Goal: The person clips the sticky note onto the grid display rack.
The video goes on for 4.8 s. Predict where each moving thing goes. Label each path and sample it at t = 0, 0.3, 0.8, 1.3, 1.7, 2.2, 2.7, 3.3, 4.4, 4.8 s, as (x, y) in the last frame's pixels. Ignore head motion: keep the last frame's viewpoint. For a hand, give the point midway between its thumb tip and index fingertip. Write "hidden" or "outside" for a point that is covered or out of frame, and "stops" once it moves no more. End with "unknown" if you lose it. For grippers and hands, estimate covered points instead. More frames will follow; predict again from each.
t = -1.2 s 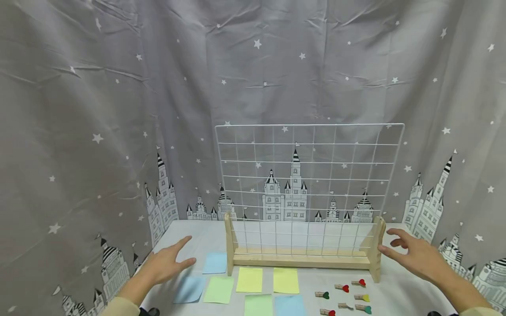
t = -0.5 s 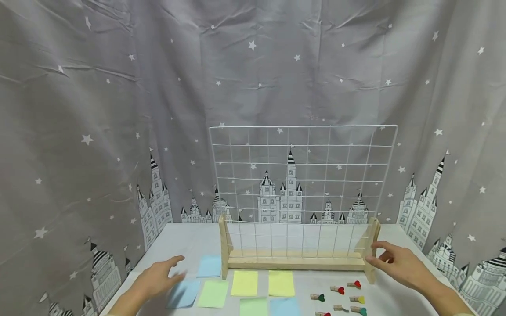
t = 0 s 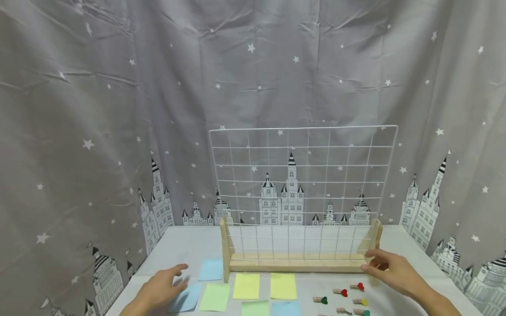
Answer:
blue sticky note: (187, 298) (187, 298) (187, 298) (187, 298) (187, 298) (187, 298) (188, 298) (187, 298) (185, 293) (188, 283)
red heart wooden clip: (357, 287) (357, 287) (357, 287) (357, 287) (357, 287) (357, 287) (358, 287) (359, 284) (361, 266) (355, 262)
left hand: (180, 275) (180, 278) (178, 284) (176, 288) (176, 288) (176, 288) (174, 289) (171, 286) (170, 279) (171, 270)
right hand: (353, 260) (350, 265) (345, 271) (344, 278) (346, 280) (348, 285) (350, 288) (351, 286) (350, 264) (345, 261)

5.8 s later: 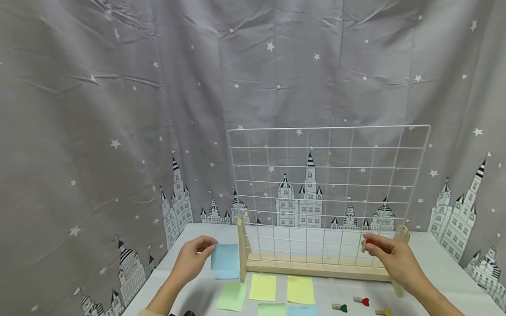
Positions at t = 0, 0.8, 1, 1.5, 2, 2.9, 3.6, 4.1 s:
blue sticky note: (225, 257) (240, 239) (242, 235) (247, 226) (252, 216) (261, 204) (267, 196) (271, 189)
red heart wooden clip: (366, 244) (356, 227) (351, 222) (340, 212) (331, 203) (316, 185) (306, 172) (299, 167)
left hand: (207, 244) (222, 225) (224, 221) (228, 214) (234, 203) (244, 190) (250, 182) (253, 175)
right hand: (353, 239) (345, 223) (341, 219) (330, 208) (322, 200) (307, 180) (299, 168) (290, 164)

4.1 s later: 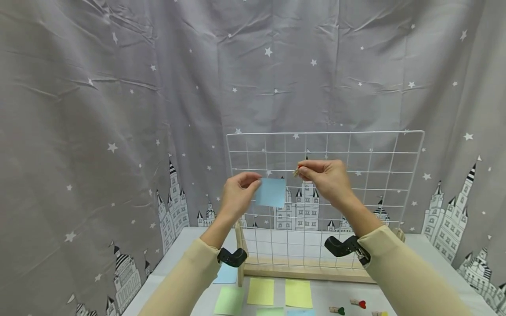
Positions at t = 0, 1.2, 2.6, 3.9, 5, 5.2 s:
blue sticky note: (270, 192) (274, 186) (272, 184) (276, 182) stops
red heart wooden clip: (298, 170) (278, 168) stops
left hand: (252, 179) (254, 173) (253, 174) (246, 190) (231, 206) (228, 208)
right hand: (289, 167) (269, 164) (263, 164) (276, 172) (295, 191) (299, 195)

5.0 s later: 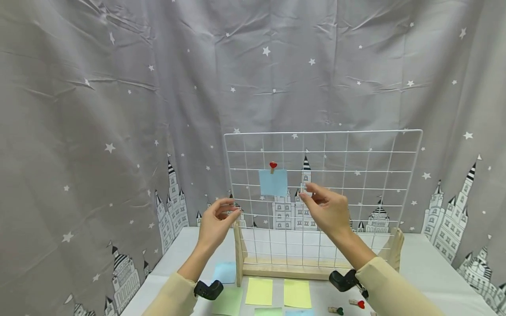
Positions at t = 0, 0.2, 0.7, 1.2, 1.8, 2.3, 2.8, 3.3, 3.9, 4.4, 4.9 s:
left hand: (229, 206) (226, 208) (219, 214) (212, 222) (204, 234) (203, 243) (203, 249) (206, 254) (207, 259) (209, 260) (209, 263)
right hand: (292, 190) (296, 195) (307, 202) (322, 212) (337, 228) (343, 245) (351, 263) (355, 282) (362, 296) (368, 303) (371, 309)

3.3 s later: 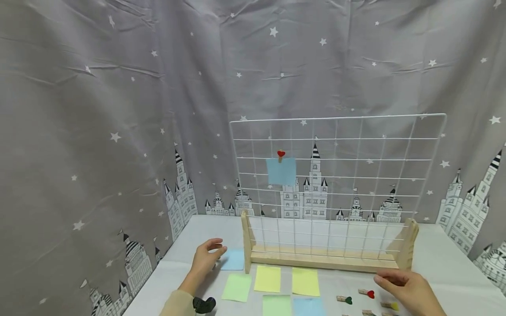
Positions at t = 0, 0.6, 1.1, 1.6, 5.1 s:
blue sticky note: (232, 260) (232, 260) (232, 260) (232, 260) (225, 251)
left hand: (214, 243) (216, 247) (218, 248) (218, 252) (204, 242)
right hand: (364, 273) (371, 287) (377, 294) (380, 300) unknown

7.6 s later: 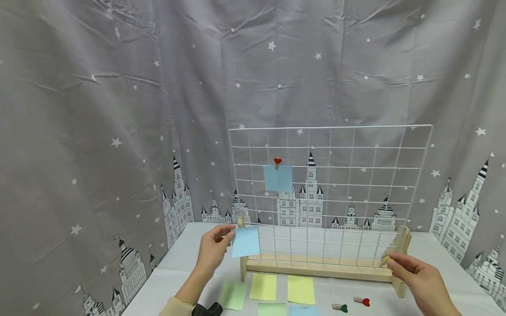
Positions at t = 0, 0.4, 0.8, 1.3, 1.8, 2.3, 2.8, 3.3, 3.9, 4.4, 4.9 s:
blue sticky note: (246, 241) (250, 241) (253, 238) (257, 234) (263, 230) (269, 231) (271, 230) (276, 229) (283, 224) (291, 221) (301, 212)
yellow heart wooden clip: (385, 260) (384, 255) (381, 243) (376, 233) (372, 225) (371, 219) (371, 214) (367, 207) (356, 194) (347, 187) (338, 180)
left hand: (225, 229) (230, 229) (232, 226) (237, 220) (242, 218) (248, 219) (251, 217) (255, 217) (264, 211) (271, 206) (281, 197)
right hand: (374, 254) (372, 248) (370, 239) (365, 230) (361, 221) (361, 215) (361, 210) (357, 203) (347, 191) (337, 184) (329, 177)

